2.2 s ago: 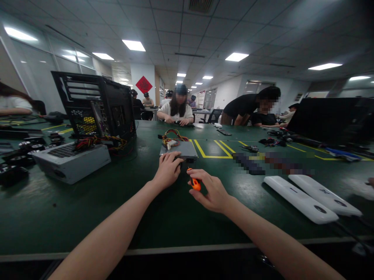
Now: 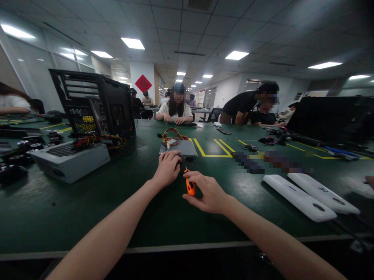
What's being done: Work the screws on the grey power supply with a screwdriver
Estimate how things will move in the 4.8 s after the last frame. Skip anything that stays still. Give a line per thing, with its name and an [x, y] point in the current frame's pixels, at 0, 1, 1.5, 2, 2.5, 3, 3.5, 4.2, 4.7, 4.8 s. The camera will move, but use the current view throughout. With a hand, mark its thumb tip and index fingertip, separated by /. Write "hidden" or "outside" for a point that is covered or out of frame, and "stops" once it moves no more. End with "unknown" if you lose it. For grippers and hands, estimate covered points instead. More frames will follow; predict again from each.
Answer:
left hand: [179, 165]/[182, 163] [179, 165]/[183, 163] [179, 165]/[182, 163] [179, 165]/[182, 163] [179, 166]/[183, 164] [179, 165]/[183, 164] [178, 165]/[183, 164] [178, 165]/[184, 160] [179, 163]/[185, 154] [179, 163]/[184, 153]
right hand: [185, 198]/[186, 184] [187, 197]/[184, 183] [187, 196]/[183, 183] [190, 191]/[185, 177] [189, 192]/[182, 177] [186, 198]/[181, 184] [188, 195]/[182, 182] [186, 195]/[187, 182] [187, 196]/[186, 182] [188, 194]/[184, 180]

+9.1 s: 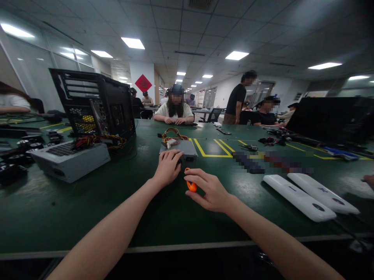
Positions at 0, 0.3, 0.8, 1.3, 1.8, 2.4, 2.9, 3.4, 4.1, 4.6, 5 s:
right hand: [188, 193]/[185, 181] [191, 192]/[187, 177] [192, 190]/[186, 176] [192, 190]/[187, 177] [190, 193]/[186, 181] [191, 189]/[191, 177] [192, 190]/[190, 175] [190, 192]/[187, 178] [191, 190]/[186, 178] [193, 187]/[189, 181] [192, 188]/[195, 177]

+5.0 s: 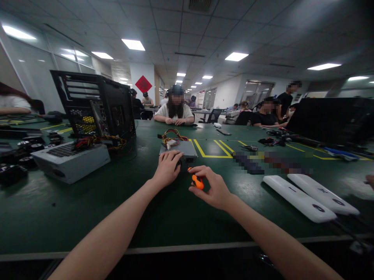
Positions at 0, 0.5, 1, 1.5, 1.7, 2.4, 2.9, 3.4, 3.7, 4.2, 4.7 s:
right hand: [192, 189]/[194, 178] [190, 190]/[194, 178] [191, 190]/[195, 179] [190, 188]/[193, 176] [192, 189]/[186, 176] [191, 188]/[191, 176] [192, 188]/[189, 175] [191, 189]/[188, 174] [190, 190]/[190, 178] [192, 189]/[189, 175] [191, 189]/[187, 175]

